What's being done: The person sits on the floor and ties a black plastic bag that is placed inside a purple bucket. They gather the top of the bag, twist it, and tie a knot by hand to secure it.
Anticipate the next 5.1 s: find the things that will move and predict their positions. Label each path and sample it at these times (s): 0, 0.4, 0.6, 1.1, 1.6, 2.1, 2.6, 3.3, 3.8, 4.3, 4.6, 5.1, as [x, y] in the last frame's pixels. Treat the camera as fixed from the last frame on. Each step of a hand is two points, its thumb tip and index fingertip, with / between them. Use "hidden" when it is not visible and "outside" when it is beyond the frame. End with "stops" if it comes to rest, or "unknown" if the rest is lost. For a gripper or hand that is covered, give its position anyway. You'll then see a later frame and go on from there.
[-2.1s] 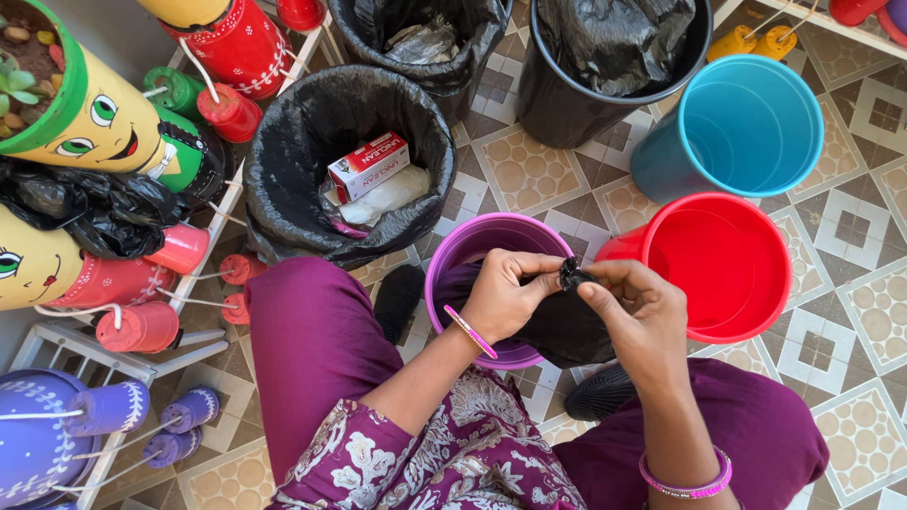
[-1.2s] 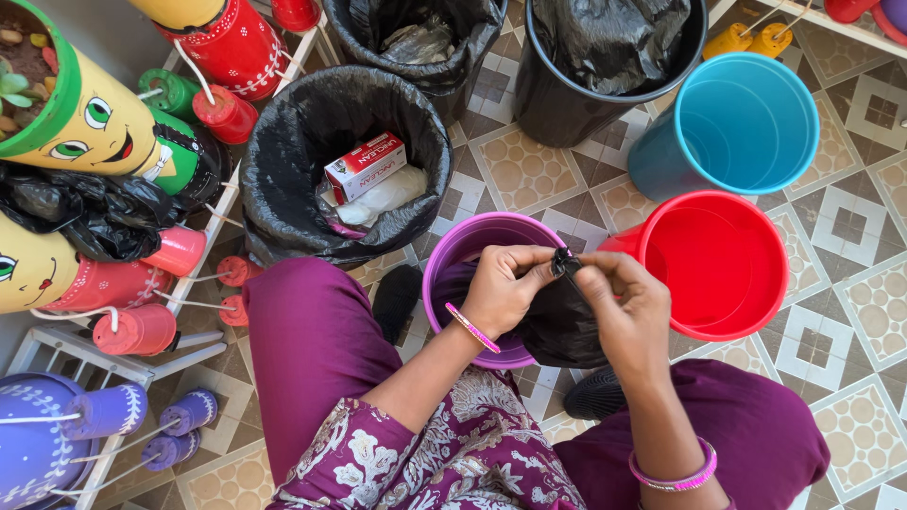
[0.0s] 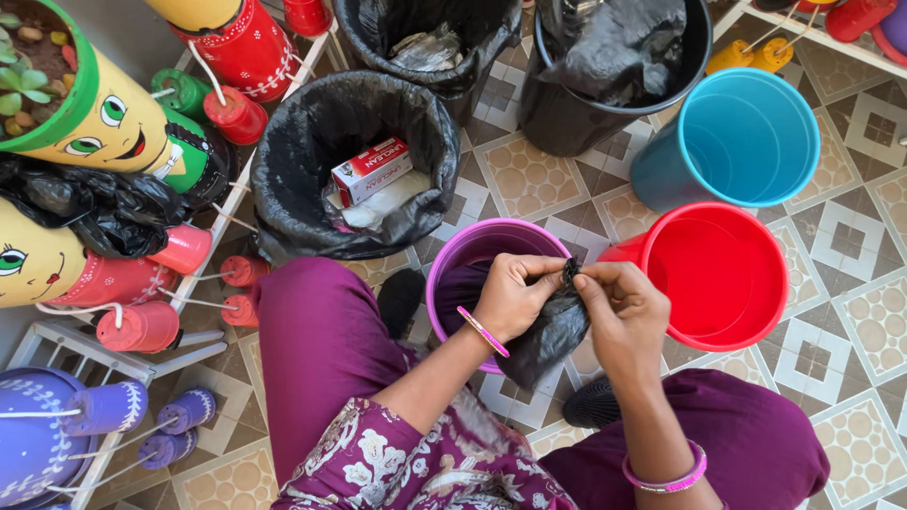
black plastic garbage bag: [546, 331] [547, 329] [544, 325] [550, 301] [559, 321] [578, 335] [490, 291] [565, 331] [504, 285] [595, 331] [619, 349] [602, 317]
left hand: [565, 275]/[573, 266] [568, 279]/[575, 268] [572, 280]/[577, 274] [565, 261]/[573, 255] [565, 262]/[571, 254] [586, 312]/[597, 297] [585, 287]/[590, 276] [588, 292]/[597, 286] [589, 289]/[599, 285] [591, 275]/[596, 265] [615, 314]/[623, 299] [596, 287]/[600, 271]
right hand: [581, 278]/[584, 273] [582, 271]/[583, 266] [580, 270]/[580, 264] [550, 352]/[545, 317] [621, 373]/[612, 356] [631, 313]/[628, 296] [685, 319]/[695, 272] [622, 306]/[603, 288] [573, 384]/[571, 324] [633, 352]/[653, 355] [723, 349]/[713, 352] [686, 312]/[670, 292]

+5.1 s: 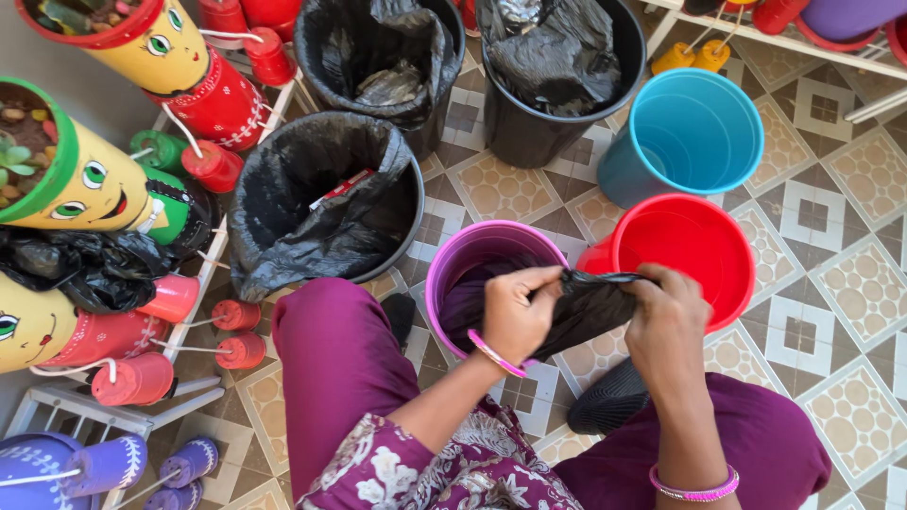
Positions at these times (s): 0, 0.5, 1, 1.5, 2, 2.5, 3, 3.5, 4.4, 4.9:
black plastic garbage bag: [570, 309] [498, 293] [548, 327] [546, 324] [541, 327] [543, 325] [540, 322] [542, 315] stops
left hand: [560, 281]/[561, 265] [580, 315]/[587, 301] [561, 295]/[564, 282] [546, 288]/[549, 274] [550, 296]/[558, 285] [546, 285]/[553, 277] [551, 287]/[559, 281] stops
right hand: [647, 293]/[630, 276] [569, 303]/[577, 270] [581, 304]/[588, 295] [568, 298]/[570, 295] [561, 290]/[562, 281] [565, 294]/[565, 282] [555, 283]/[558, 277] [567, 286]/[568, 278] [578, 287]/[578, 280] [557, 280]/[559, 275]

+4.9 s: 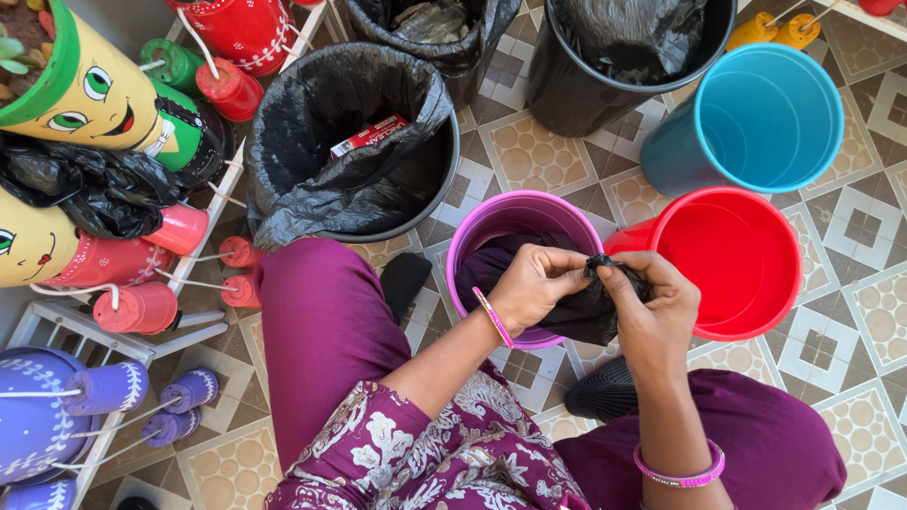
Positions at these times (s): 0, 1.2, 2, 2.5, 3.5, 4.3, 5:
black plastic garbage bag: [578, 303] [580, 303] [580, 301] [581, 296] [568, 290] [575, 280] [568, 311]
left hand: [593, 276]/[601, 270] [588, 274]/[595, 263] [589, 269]/[598, 257] [586, 262]/[594, 251] [582, 253]/[592, 249] [577, 249]/[582, 239] [595, 274]/[605, 260]
right hand: [603, 269]/[606, 265] [608, 276]/[607, 268] [601, 276]/[608, 265] [609, 271]/[614, 260] [594, 266]/[606, 247] [602, 263]/[626, 245] [608, 290]/[615, 278]

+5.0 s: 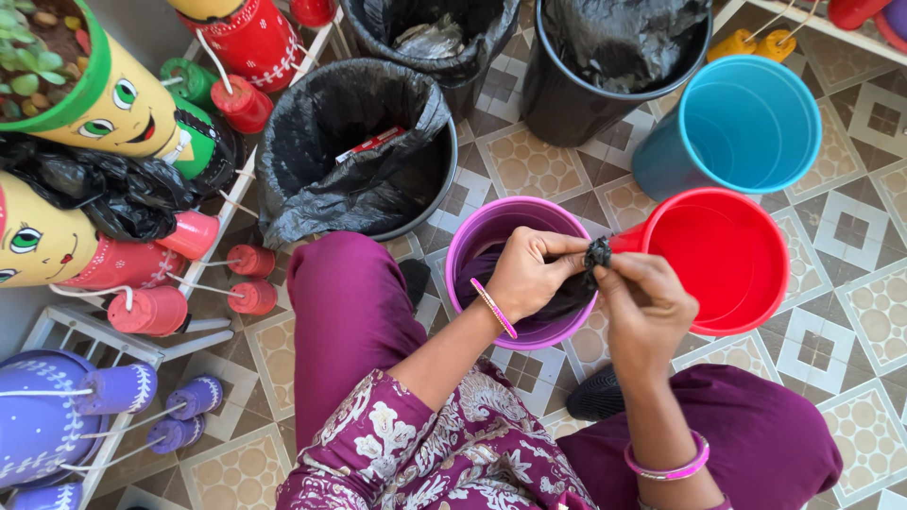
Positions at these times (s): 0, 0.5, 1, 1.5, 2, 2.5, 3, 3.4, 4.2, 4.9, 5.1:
black plastic garbage bag: [564, 295] [515, 294] [588, 305] [578, 349] [638, 441] [639, 334] [608, 367] [644, 363] [615, 414] [615, 262] [647, 208]
purple plastic bucket: [519, 271] [519, 271] [530, 254] [517, 277] [513, 262] [513, 268] [513, 275] [497, 284] stops
left hand: [588, 259]/[597, 246] [640, 301]/[663, 295] [491, 198]/[497, 191] [498, 244]/[485, 211] [497, 249]/[540, 267] [520, 243]/[508, 225] [548, 276]/[519, 225] [643, 387]/[610, 275] [623, 362]/[634, 341] [648, 192]/[630, 195] [745, 174]/[733, 185]
right hand: [601, 272]/[607, 260] [601, 287]/[604, 248] [687, 237]/[650, 260] [669, 267]/[632, 305] outside/[819, 428] outside [843, 310]/[772, 331] [641, 328]/[618, 325] outside/[848, 397] [783, 317]/[749, 339] [721, 334]/[703, 359]

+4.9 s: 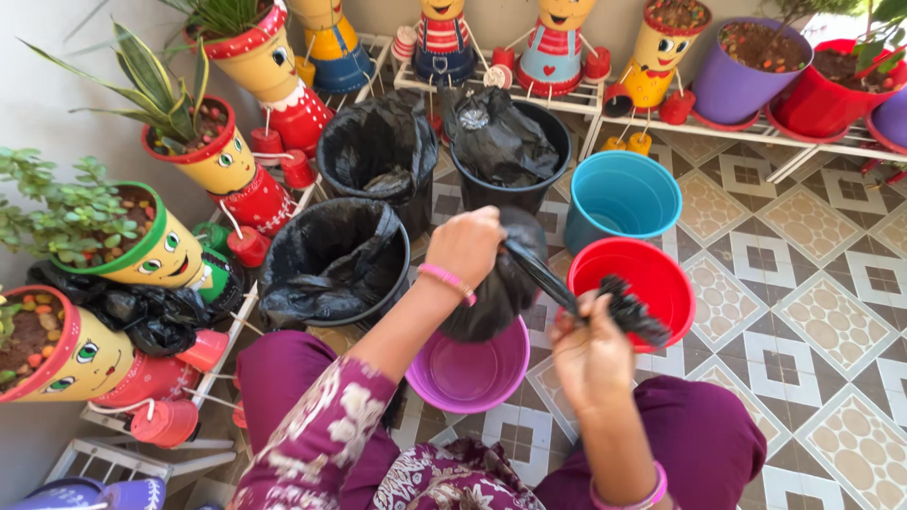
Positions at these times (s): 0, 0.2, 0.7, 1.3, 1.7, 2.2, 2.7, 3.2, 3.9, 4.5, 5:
black plastic garbage bag: [496, 283] [495, 242] [668, 411] [478, 302] [469, 325] [465, 346] [461, 341] [465, 347] [468, 355] [471, 326] [488, 331]
left hand: [504, 237]/[495, 242] [544, 212]/[544, 220] [558, 311]/[602, 301] [462, 266]/[472, 258] [467, 296]/[474, 290] [466, 318]/[476, 315] [463, 310]/[472, 304] [463, 320]/[475, 307] [461, 324]/[480, 310] [468, 315]/[475, 305] [476, 320]/[483, 307]
right hand: [610, 294]/[592, 313] [572, 313]/[557, 328] [527, 330]/[511, 334] [517, 279]/[511, 255] [545, 260]/[535, 275] [488, 318]/[462, 290] [494, 343]/[504, 335] [490, 321]/[479, 306] [493, 308]/[494, 325] [478, 337]/[489, 319] [499, 337]/[504, 332]

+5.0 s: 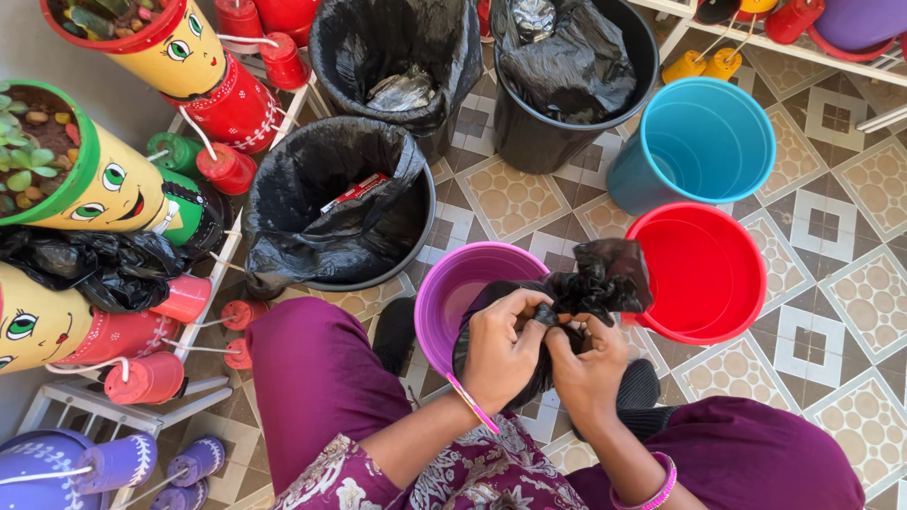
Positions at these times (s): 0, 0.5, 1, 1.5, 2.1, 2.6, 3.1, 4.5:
black plastic garbage bag: [546, 326] [539, 375] [550, 352] [539, 362] [548, 348] [540, 303] [543, 345] [581, 376]
left hand: [537, 318]/[548, 303] [551, 346]/[556, 339] [544, 327]/[547, 331] [545, 320]/[550, 329] [540, 321]/[548, 329] [544, 320]/[544, 314] [542, 307]/[540, 312] [618, 382]/[626, 371]
right hand: [554, 328]/[561, 323] [568, 343]/[571, 336] [571, 342]/[575, 335] [558, 335]/[560, 325] [563, 326]/[565, 317] [556, 323]/[562, 304] [558, 319]/[566, 316] [657, 309]/[616, 286]

